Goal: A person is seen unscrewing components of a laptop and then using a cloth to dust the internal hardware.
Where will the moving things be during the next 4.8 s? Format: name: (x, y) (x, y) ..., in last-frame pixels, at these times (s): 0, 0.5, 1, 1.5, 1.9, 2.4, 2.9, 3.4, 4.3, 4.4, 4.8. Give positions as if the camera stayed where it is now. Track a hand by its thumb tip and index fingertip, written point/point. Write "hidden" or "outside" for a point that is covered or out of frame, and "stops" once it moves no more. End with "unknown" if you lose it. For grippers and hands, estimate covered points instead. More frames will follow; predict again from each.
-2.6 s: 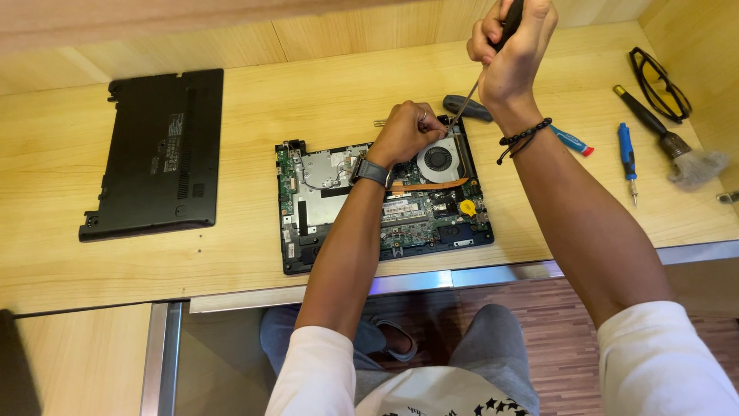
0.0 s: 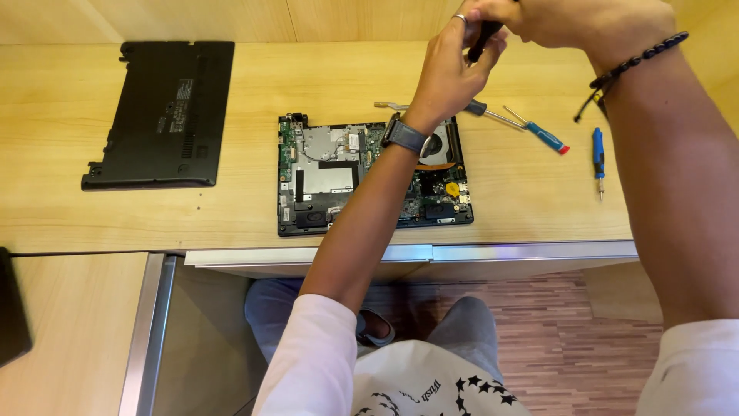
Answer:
long black-handled screwdriver: (473, 54) (467, 55) (475, 47) (494, 49) (500, 43) (546, 81) (574, 184) (501, 284) (514, 296) stops
tiny black screw: (199, 208) (199, 208) (199, 208) (199, 208) hidden hidden hidden hidden (399, 291) stops
left hand: (501, 40)/(489, 28) (496, 44)/(488, 36) (491, 44)/(488, 27) (469, 70)/(469, 41) (218, 193)/(210, 182) (202, 198)/(205, 193) (212, 194)/(211, 193) (392, 290)/(394, 294) stops

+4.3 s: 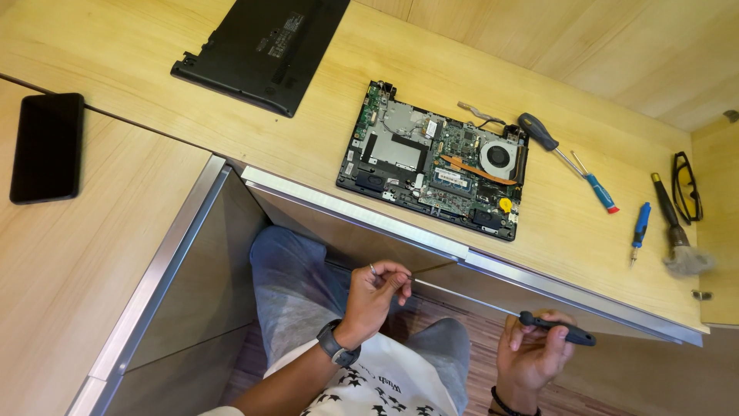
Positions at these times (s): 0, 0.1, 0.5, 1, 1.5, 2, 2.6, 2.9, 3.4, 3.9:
long black-handled screwdriver: (525, 318) (526, 319) (527, 322) (533, 333) (541, 336) (567, 356) (563, 366) (555, 364) (573, 285) (607, 207)
tiny black screw: (412, 278) (412, 280) (412, 283) (414, 289) (417, 288) (422, 293) (423, 292) (423, 286) (428, 229) (466, 155)
left hand: (408, 274)/(412, 277) (407, 275)/(411, 277) (408, 278)/(411, 281) (409, 282)/(413, 287) (414, 280)/(415, 287) (415, 280)/(417, 284) (416, 280)/(422, 285) (417, 275)/(423, 277) (426, 225)/(430, 225) (462, 156)/(473, 147)
right hand: (558, 327)/(545, 319) (558, 327)/(545, 319) (559, 333)/(548, 325) (569, 347)/(556, 339) (580, 351)/(567, 342) (617, 384)/(600, 364) (610, 394)/(599, 376) (598, 394)/(598, 375) (621, 302)/(608, 291) (660, 213)/(635, 212)

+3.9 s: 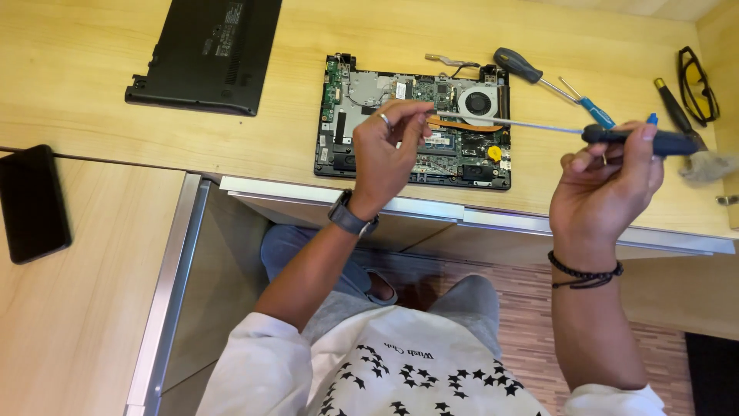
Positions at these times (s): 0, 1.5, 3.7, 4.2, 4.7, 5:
long black-handled screwdriver: (590, 134) (528, 11) (500, 2) (497, 5) (508, 0) outside
left hand: (423, 116)/(432, 104) (451, 86)/(465, 84) (479, 42)/(488, 54) (480, 39)/(490, 52) (397, 58)/(400, 44) (244, 119)/(235, 112)
right hand: (648, 128)/(621, 132) outside/(542, 13) unknown

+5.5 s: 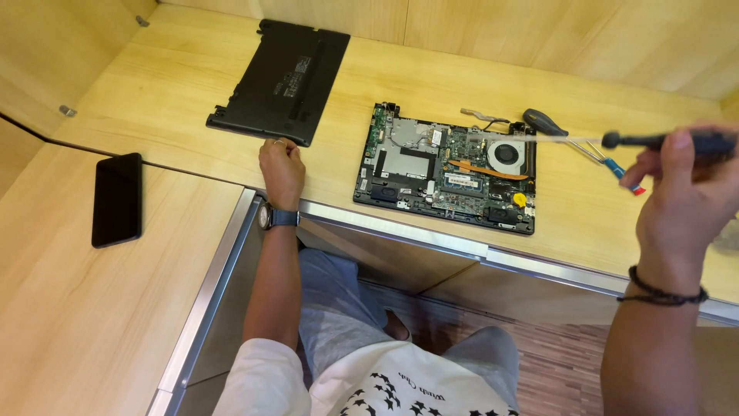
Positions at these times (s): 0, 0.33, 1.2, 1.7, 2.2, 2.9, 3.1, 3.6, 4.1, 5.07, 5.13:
long black-handled screwdriver: (610, 140) (609, 276) (575, 302) (600, 328) (598, 342) (640, 152) (592, 128) (497, 109) (514, 146) (494, 153) (493, 154)
tiny black screw: hidden hidden hidden (434, 234) (434, 246) (496, 167) (495, 165) hidden hidden hidden hidden
left hand: (291, 152)/(296, 150) (292, 153)/(287, 151) (290, 154)/(300, 157) (415, 226)/(408, 219) (429, 247)/(418, 238) (485, 169)/(495, 162) (481, 167)/(493, 166) (448, 177)/(452, 180) (453, 209)/(454, 212) (461, 210)/(461, 209) (465, 210)/(460, 210)
right hand: (679, 129)/(683, 136) (653, 282)/(646, 285) (618, 314)/(609, 317) (671, 363)/(677, 345) (670, 380)/(674, 360) (721, 137)/(728, 119) (635, 93)/(648, 106) (501, 76)/(513, 97) (521, 110)/(539, 126) (492, 128)/(514, 130) (489, 132)/(515, 132)

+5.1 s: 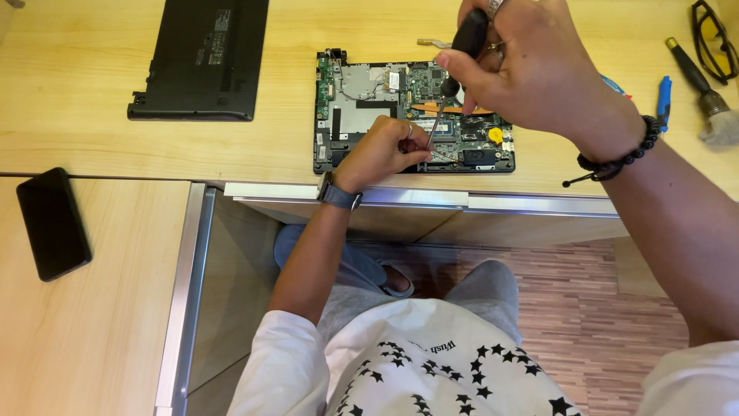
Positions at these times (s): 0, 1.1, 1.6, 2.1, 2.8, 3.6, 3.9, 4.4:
long black-handled screwdriver: (449, 88) (438, 96) (443, 96) (443, 91) (448, 89) (558, 105) (587, 110) (599, 111)
black smartphone: (54, 224) (54, 224) (54, 224) (54, 224) (54, 224) (42, 221) (43, 215) (3, 171)
left hand: (432, 157)/(426, 159) (433, 137)/(435, 144) (434, 127)/(437, 139) (431, 122)/(431, 139) (290, 125)/(295, 121) (52, 220)/(6, 247) (67, 219)/(28, 233) (54, 191)/(23, 166)
right hand: (436, 63)/(466, 57) (422, 67)/(501, 52) (430, 74)/(492, 25) (459, 57)/(471, 37) (445, 57)/(480, 57) unknown

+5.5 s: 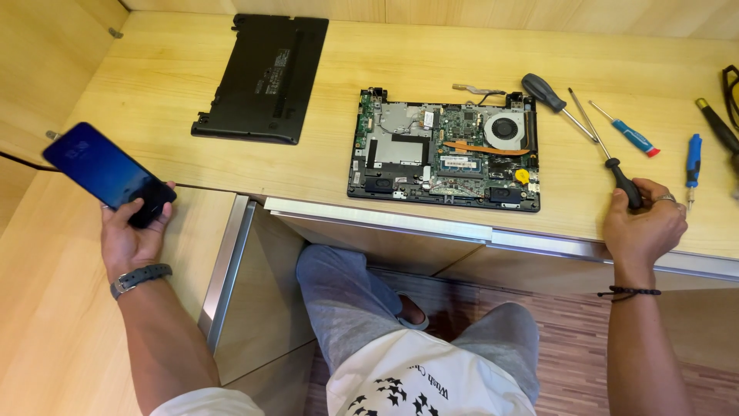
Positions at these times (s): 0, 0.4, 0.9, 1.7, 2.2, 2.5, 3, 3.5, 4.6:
black smartphone: (110, 177) (85, 190) (72, 183) (74, 181) (74, 182) (71, 182) (73, 181) (75, 182) (76, 241)
left hand: (140, 200)/(119, 177) (66, 204)/(80, 183) (78, 202)/(99, 180) (97, 203)/(105, 185) (118, 204)/(97, 187) (132, 201)/(108, 193) (133, 202)/(111, 194) (134, 203)/(118, 195) (80, 240)/(72, 239)
right hand: (622, 195)/(635, 183) (629, 199)/(645, 183) (623, 196)/(650, 183) (623, 197)/(649, 185) (622, 198)/(649, 187) (622, 198)/(650, 187) (622, 198)/(650, 187) (623, 199)/(650, 188) (527, 145)/(539, 156)

